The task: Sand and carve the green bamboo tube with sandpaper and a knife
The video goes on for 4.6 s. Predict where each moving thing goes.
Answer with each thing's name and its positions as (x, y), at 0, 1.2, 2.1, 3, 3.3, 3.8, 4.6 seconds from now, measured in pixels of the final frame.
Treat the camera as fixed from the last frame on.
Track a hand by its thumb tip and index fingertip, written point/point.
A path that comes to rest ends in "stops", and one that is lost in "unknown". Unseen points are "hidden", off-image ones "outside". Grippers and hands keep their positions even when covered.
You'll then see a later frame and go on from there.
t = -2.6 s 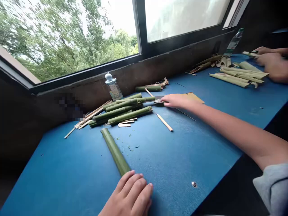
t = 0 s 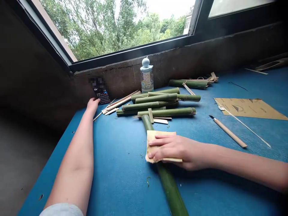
folded tan sandpaper sheet: (161, 147) (164, 184) (165, 185) (160, 182) (160, 168) (161, 185) (161, 180)
right hand: (171, 181)/(153, 182) (172, 191)/(158, 196) (172, 204)/(159, 206) (170, 196)/(156, 198) (168, 198)/(155, 201) (168, 198)/(152, 203) (168, 196)/(153, 196)

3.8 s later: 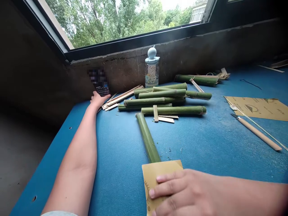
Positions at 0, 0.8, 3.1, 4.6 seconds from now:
folded tan sandpaper sheet: (166, 189) (166, 183) (167, 185) (166, 144)
left hand: (105, 94)/(99, 91) (100, 90)/(100, 92) (103, 93)/(101, 92) (103, 92)/(102, 93)
right hand: (179, 209)/(159, 213) (177, 204)/(160, 203) outside (170, 172)/(156, 173)

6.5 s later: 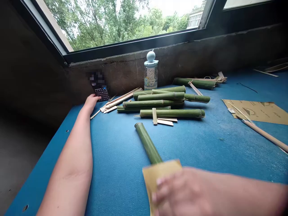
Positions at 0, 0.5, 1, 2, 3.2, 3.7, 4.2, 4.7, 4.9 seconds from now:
green bamboo tube: (154, 157) (154, 157) (180, 167) (103, 157) (113, 143) (174, 207) (155, 189) (133, 192) (128, 186)
folded tan sandpaper sheet: (166, 189) (169, 146) (255, 108) (276, 117) stops
wooden-handled carving knife: (265, 134) (265, 134) (265, 134) (286, 144) (238, 137) (180, 154) (184, 148) (157, 155) (148, 153)
right hand: (178, 211)/(160, 212) (183, 155)/(172, 153) (265, 109)/(263, 100) outside/(283, 152) (242, 148)/(233, 134) (187, 163)/(175, 155) (187, 157)/(174, 146) (158, 160)/(148, 155) (151, 158)/(142, 152)

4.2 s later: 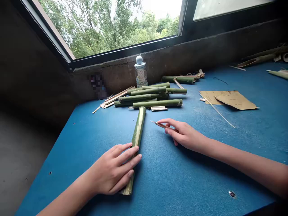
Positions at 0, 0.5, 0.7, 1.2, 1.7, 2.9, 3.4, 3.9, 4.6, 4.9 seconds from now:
green bamboo tube: (136, 141) (127, 145) (125, 146) (125, 151) (143, 145) (147, 147) (148, 148) (147, 150) (154, 149) (159, 148)
wooden-handled carving knife: (164, 126) (144, 132) (138, 132) (142, 131) (148, 127) (145, 130) (143, 125) (145, 129) (146, 119) (151, 121)
left hand: (130, 171)/(143, 159) (147, 184)/(144, 184) (142, 190)/(137, 190) (144, 193)/(150, 180) (191, 187)/(177, 171) (190, 181)/(182, 181) (188, 179)/(177, 182) (188, 181)/(180, 181) (197, 197)/(188, 187) (210, 195)/(198, 189)
right hand: (164, 130)/(157, 125) (144, 133)/(138, 132) (139, 133)/(133, 131) (143, 132)/(138, 131) (145, 129)/(137, 129) (147, 132)/(138, 133) (141, 126)/(136, 128) (144, 130)/(138, 132) (142, 117)/(138, 117) (148, 119)/(142, 119)

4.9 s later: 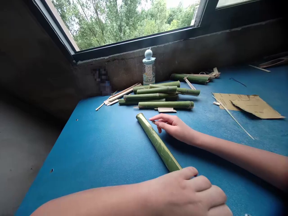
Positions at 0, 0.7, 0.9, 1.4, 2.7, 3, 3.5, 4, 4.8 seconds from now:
green bamboo tube: (163, 151) (167, 146) stops
wooden-handled carving knife: (158, 124) (165, 123) (164, 125) (163, 125) (164, 126) (163, 126) (163, 126) (167, 132) (167, 129)
right hand: (155, 122)/(148, 120) (163, 122)/(156, 120) (162, 124)/(155, 123) (162, 124)/(155, 124) (162, 125)/(155, 125) (162, 125)/(155, 125) (162, 125)/(156, 125) (169, 133)/(157, 130) (168, 131)/(158, 129)

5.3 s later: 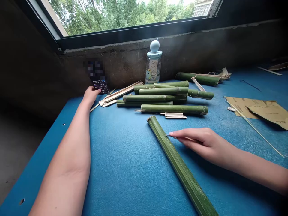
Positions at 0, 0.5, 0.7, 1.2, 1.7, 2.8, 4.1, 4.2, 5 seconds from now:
wooden-handled carving knife: (180, 137) (175, 131) (171, 121) (185, 144) (185, 144) (184, 142) (190, 152) (186, 146) (172, 161)
right hand: (181, 141)/(169, 139) (174, 132)/(163, 129) (168, 123)/(160, 122) (188, 148)/(173, 142) (188, 146)/(174, 142) (187, 144)/(174, 140) (194, 154)/(177, 148) (189, 148)/(174, 144) (175, 161)/(160, 158)

